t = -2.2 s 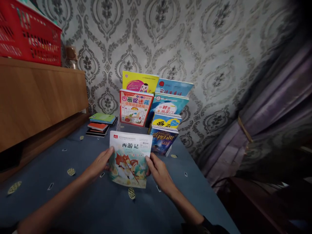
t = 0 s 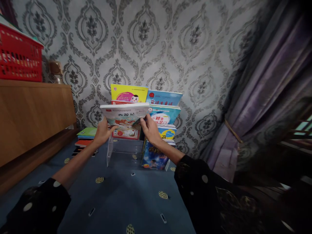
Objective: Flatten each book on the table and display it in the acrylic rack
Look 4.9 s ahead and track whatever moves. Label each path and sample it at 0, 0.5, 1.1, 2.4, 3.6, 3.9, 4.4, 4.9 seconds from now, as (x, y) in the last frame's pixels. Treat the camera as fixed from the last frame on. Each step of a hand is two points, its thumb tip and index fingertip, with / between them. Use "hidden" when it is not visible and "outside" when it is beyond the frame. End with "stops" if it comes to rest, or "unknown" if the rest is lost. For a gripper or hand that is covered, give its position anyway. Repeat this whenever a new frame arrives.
green paperback with guitar-playing boy on the cover: (88, 132) (88, 132) (88, 132) (88, 132) (88, 132) (88, 132) (97, 127) (95, 129)
left hand: (118, 126)/(113, 118) (118, 124)/(116, 116) (117, 121)/(115, 118) (113, 121)/(114, 119) (96, 136)/(95, 133) (97, 139)/(96, 135) (99, 137)/(98, 137) (93, 138)/(93, 136)
right hand: (140, 118)/(140, 119) (142, 118)/(140, 119) (145, 112)/(144, 107) (141, 120)/(138, 115) (130, 165)/(122, 158) (120, 187)/(113, 183) (122, 185)/(116, 184) (121, 185)/(115, 185)

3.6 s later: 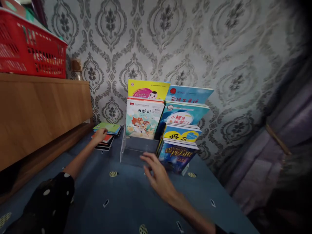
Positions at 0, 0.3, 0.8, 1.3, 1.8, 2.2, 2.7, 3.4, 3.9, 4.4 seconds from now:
green paperback with guitar-playing boy on the cover: (107, 127) (107, 127) (113, 123) (110, 125) (108, 132) (101, 159) (98, 174) (118, 191) (120, 194) (120, 194)
left hand: (111, 131)/(110, 129) (112, 134)/(111, 131) (114, 132)/(112, 133) (108, 133)/(108, 131) (102, 143)/(106, 139) (83, 178)/(97, 170) (90, 162)/(90, 156) (109, 184)/(102, 177) (114, 184)/(114, 174) (125, 187)/(126, 175)
right hand: (146, 166)/(138, 157) (134, 186)/(127, 180) (135, 184)/(129, 182) (134, 184)/(128, 183) (134, 184)/(128, 183) (134, 184)/(127, 183) (134, 188)/(128, 186) (150, 200)/(143, 194) (153, 198)/(146, 186) (152, 198)/(146, 184)

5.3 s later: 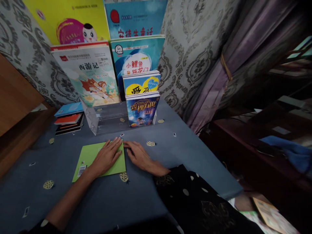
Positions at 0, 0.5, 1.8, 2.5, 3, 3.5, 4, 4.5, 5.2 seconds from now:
left hand: (121, 151)/(123, 141) (122, 153)/(126, 142) (114, 152)/(117, 144) (88, 156)/(91, 148) (89, 156)/(91, 148) (89, 156)/(91, 147) (89, 156)/(90, 148) (89, 155)/(90, 148) (96, 154)/(98, 146)
right hand: (128, 150)/(120, 142) (128, 150)/(121, 142) (115, 149)/(111, 142) (117, 152)/(112, 143) (119, 150)/(113, 142) (119, 150)/(113, 143) (119, 150)/(113, 143) (121, 149)/(114, 143) (123, 147)/(117, 142)

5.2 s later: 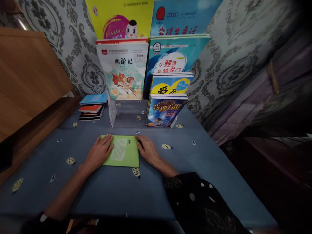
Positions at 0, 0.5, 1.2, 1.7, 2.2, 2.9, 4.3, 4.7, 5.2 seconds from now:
left hand: (113, 144)/(114, 137) (118, 145)/(121, 137) (132, 146)/(136, 138) (135, 147)/(140, 139) (135, 148)/(141, 142) (135, 157)/(141, 150) (100, 129)/(110, 129) (104, 132)/(111, 132) (106, 135)/(113, 135)
right hand: (139, 143)/(133, 137) (139, 143)/(133, 137) (141, 140)/(135, 135) (142, 140)/(136, 134) (142, 140)/(136, 134) (140, 141)/(134, 137) (100, 148)/(98, 143) (88, 174)/(84, 163) (113, 172)/(108, 157)

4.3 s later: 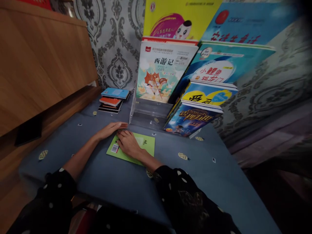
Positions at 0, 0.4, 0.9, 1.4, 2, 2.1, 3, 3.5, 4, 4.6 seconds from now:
green paperback with guitar-playing boy on the cover: (134, 147) (134, 147) (134, 147) (132, 149) (136, 170) (136, 171) (141, 186) (148, 173) (153, 150) (146, 157)
left hand: (123, 123)/(129, 125) (124, 126)/(129, 128) (126, 130)/(130, 131) (128, 133)/(132, 134) (137, 145)/(141, 148) (137, 146)/(141, 149) (142, 157)/(149, 162) (131, 192)/(142, 169) (143, 141)/(142, 144) (139, 141)/(137, 136)
right hand: (117, 140)/(115, 135) (103, 162)/(101, 151) (127, 168)/(125, 151) (141, 169)/(140, 151) (143, 221)/(138, 191) (144, 219)/(137, 192) (158, 190)/(156, 175) (161, 178)/(158, 173) (163, 159)/(157, 151) (161, 159)/(157, 153)

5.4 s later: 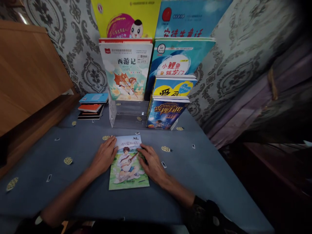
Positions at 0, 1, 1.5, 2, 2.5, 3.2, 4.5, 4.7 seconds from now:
left hand: (117, 147)/(118, 139) (135, 145)/(138, 139) (139, 143)/(142, 137) (139, 146)/(143, 140) (141, 162)/(146, 153) (142, 196)/(151, 186) (104, 202)/(117, 189) (106, 199)/(118, 188)
right hand: (140, 156)/(135, 150) (140, 157)/(135, 150) (141, 155)/(136, 150) (146, 148)/(142, 140) (147, 146)/(143, 140) (145, 146)/(139, 143) (112, 158)/(106, 150) (117, 147)/(113, 140)

